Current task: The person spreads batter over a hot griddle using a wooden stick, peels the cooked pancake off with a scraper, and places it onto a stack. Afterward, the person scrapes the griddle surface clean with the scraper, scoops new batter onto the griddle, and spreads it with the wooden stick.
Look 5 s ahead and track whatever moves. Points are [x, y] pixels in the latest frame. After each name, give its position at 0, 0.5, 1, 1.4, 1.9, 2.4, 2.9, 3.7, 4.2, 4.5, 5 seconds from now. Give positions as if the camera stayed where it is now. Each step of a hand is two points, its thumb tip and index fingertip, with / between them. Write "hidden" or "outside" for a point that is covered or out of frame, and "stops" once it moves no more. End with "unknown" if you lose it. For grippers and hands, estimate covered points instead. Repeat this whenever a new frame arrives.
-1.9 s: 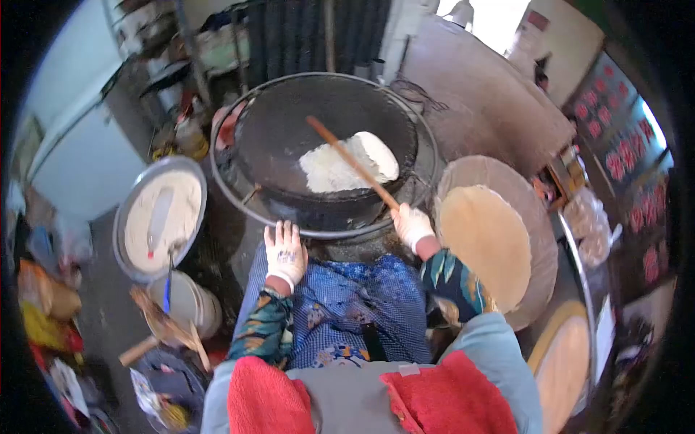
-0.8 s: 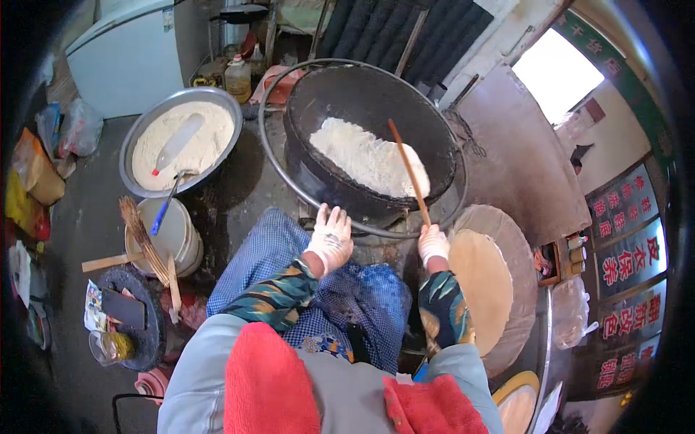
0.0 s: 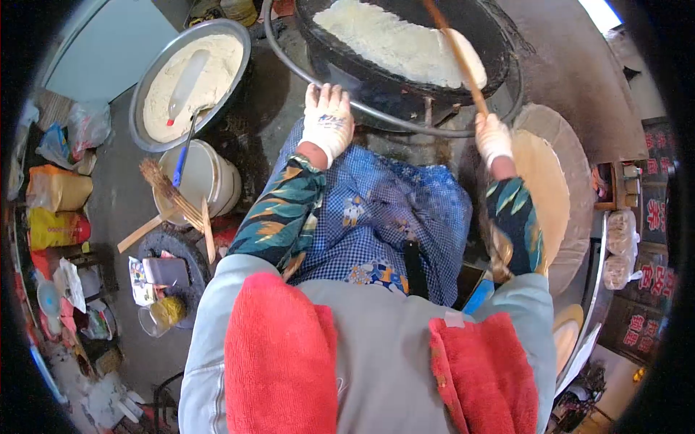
long flat wooden stick: [458, 54] [460, 59] [451, 57] [417, 64] [465, 57] [446, 64] [478, 66] [447, 63] [462, 53] [462, 54] [447, 58]
round black rotating griddle with metal ring: [404, 30] [407, 26] [403, 28] [398, 27] [401, 26] [400, 22] [440, 33] [404, 20] [400, 21] [400, 21] [392, 30]
left hand: [349, 117]/[343, 92] [312, 93]/[309, 72] [387, 145]/[385, 115] [363, 131]/[361, 107] [335, 114]/[331, 91] [347, 101]/[344, 87] [359, 131]/[360, 103] [307, 89]/[303, 71] [364, 127]/[360, 103] [348, 118]/[344, 96] [322, 101]/[320, 83]
right hand: [478, 113]/[485, 124] [479, 113]/[487, 122] [478, 119]/[486, 126] [457, 129]/[470, 137] [479, 111]/[487, 120] [474, 127]/[482, 135] [482, 122]/[484, 129] [478, 127]/[482, 134] [483, 108]/[488, 117] [478, 110]/[486, 117] [475, 119]/[485, 128]

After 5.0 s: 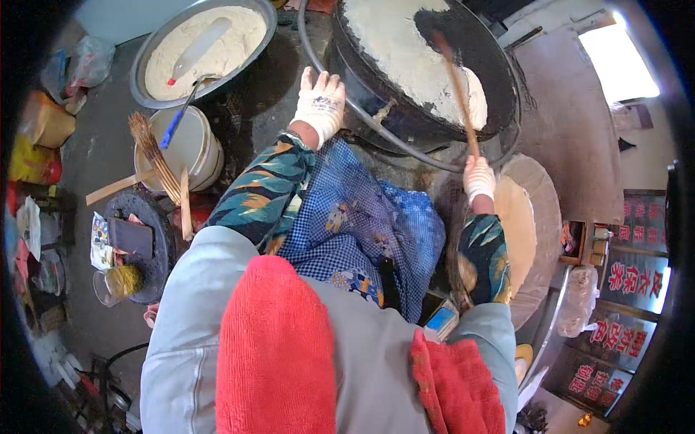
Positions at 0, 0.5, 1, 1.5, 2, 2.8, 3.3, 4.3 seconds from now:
long flat wooden stick: [460, 95] [476, 100] [479, 101] [464, 104] [485, 106] [436, 105] [493, 117] [470, 98]
round black rotating griddle with metal ring: [424, 56] [431, 54] [432, 52] [466, 69] [459, 63] [451, 52] [462, 59] [459, 67]
left hand: [336, 102]/[339, 84] [327, 92]/[329, 74] [372, 143]/[380, 123] [346, 127]/[356, 105] [323, 102]/[331, 75] [357, 132]/[360, 108] [351, 109]/[352, 95] [349, 123]/[358, 98]
right hand: [471, 157]/[477, 167] [477, 158]/[483, 166] [479, 155]/[481, 165] [471, 168]/[468, 171] [473, 163]/[471, 164] [457, 175]/[462, 182] [481, 165]/[479, 169] [477, 165]/[475, 171]

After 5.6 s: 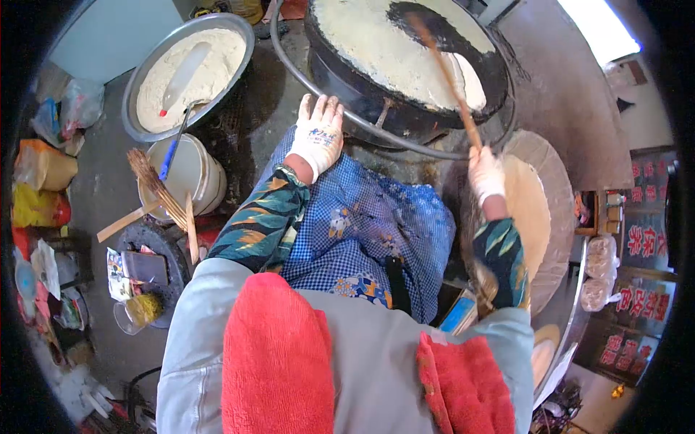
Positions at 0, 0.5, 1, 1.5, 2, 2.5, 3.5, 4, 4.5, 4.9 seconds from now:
long flat wooden stick: [450, 81] [473, 89] [457, 78] [473, 87] [460, 79] [466, 86] [459, 86] [451, 152] [448, 71] [450, 85]
round black rotating griddle with metal ring: [410, 46] [407, 44] [409, 38] [412, 37] [407, 36] [408, 39] [421, 39] [432, 42] [428, 34] [421, 30]
left hand: [337, 130]/[338, 106] [319, 108]/[318, 89] [328, 105]/[327, 84] [346, 135]/[349, 110] [319, 110]/[320, 91] [366, 141]/[367, 118] [304, 101]/[304, 77] [338, 124]/[345, 99] [328, 122]/[333, 94] [309, 104]/[313, 79]
right hand: [472, 148]/[479, 155] [486, 147]/[492, 158] [478, 146]/[486, 154] [485, 146]/[490, 156] [479, 140]/[485, 151] [478, 143]/[481, 156] [471, 144]/[475, 152] [474, 234]/[480, 238] [476, 131]/[481, 139] [484, 147]/[490, 153]

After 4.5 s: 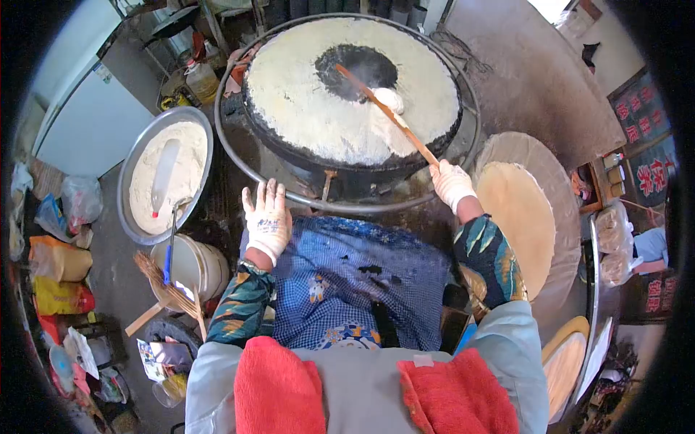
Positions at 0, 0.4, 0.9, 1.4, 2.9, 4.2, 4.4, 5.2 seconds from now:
long flat wooden stick: [389, 114] [397, 125] [375, 129] [397, 113] [390, 112] [401, 112] [383, 115] [402, 107]
left hand: [284, 212]/[280, 185] [265, 198]/[261, 174] [254, 187]/[248, 162] [297, 220]/[291, 193] [300, 216]/[291, 191] [328, 234]/[318, 203] [306, 224]/[297, 196] [242, 179]/[235, 157]
right hand: [433, 167]/[442, 172] [447, 179]/[456, 181] [427, 188]/[438, 194] [436, 168]/[443, 174] [431, 167]/[440, 175] [437, 173]/[446, 178] [434, 169]/[443, 174] [436, 167]/[445, 170]

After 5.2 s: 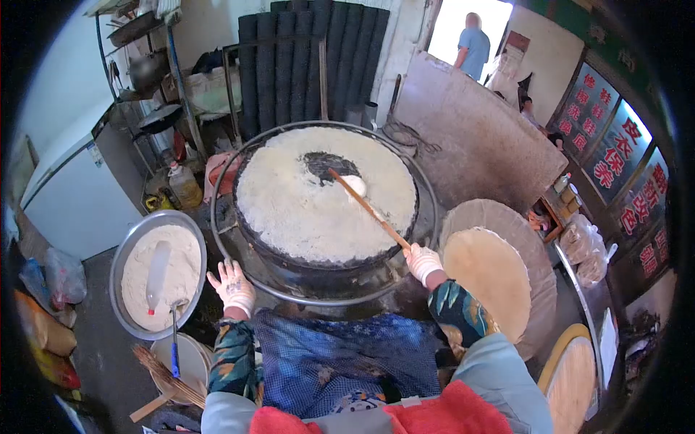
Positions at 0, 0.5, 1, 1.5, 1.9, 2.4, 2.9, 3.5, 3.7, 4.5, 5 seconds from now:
long flat wooden stick: [371, 209] [370, 211] [361, 217] [386, 217] [365, 221] [378, 211] [359, 223] [368, 216] [382, 211] [376, 226] [334, 217]
left hand: [244, 284]/[236, 265] [305, 313]/[298, 294] [271, 302]/[263, 282] [331, 319]/[323, 301] [306, 318]/[295, 298] [257, 292]/[246, 272] [317, 321]/[306, 300] [256, 295]/[249, 275] [250, 285]/[242, 268] [290, 303]/[285, 294] [231, 270]/[229, 266]
right hand: [406, 253]/[414, 254] [409, 249]/[417, 251] [403, 255]/[411, 258] [413, 259]/[419, 262] [408, 262]/[414, 263] [415, 252]/[422, 254] [405, 260]/[414, 264] [409, 256]/[417, 258] [413, 251]/[420, 254] [419, 267]/[426, 268] [369, 265]/[370, 266]

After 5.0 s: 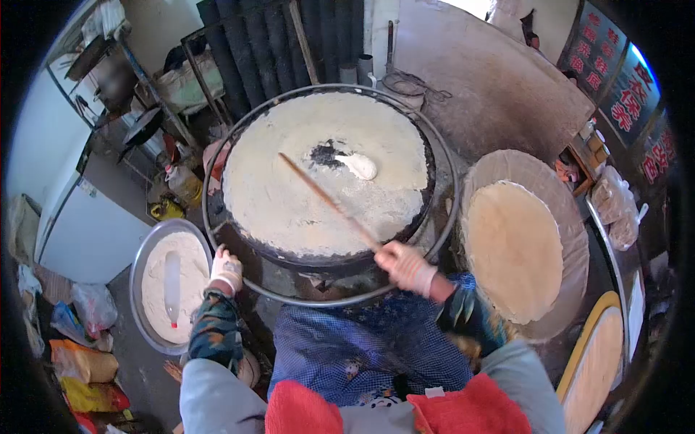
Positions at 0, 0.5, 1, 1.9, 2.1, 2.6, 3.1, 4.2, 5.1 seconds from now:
long flat wooden stick: [331, 203] [382, 223] [365, 202] [373, 233] [342, 233] [335, 238] [345, 243] [347, 253] [332, 211]
metal ladle with blue handle: [194, 366] [194, 366] [194, 366] [201, 350] [199, 354] [210, 284] [314, 213] [195, 333] [205, 331]
left hand: [235, 275]/[233, 270] [242, 279]/[239, 275] [408, 366]/[410, 346] [215, 369]/[201, 353] [220, 372]/[201, 361] [218, 321]/[213, 296] [323, 235]/[310, 212] [198, 335]/[199, 335] [260, 285]/[256, 273]
right hand: [378, 256]/[382, 254] [404, 278]/[399, 264] [392, 254]/[390, 242] [372, 282]/[372, 267] [353, 283]/[353, 269] [351, 282]/[348, 266] [347, 304]/[346, 286] [418, 300]/[401, 295] [360, 270]/[358, 254]

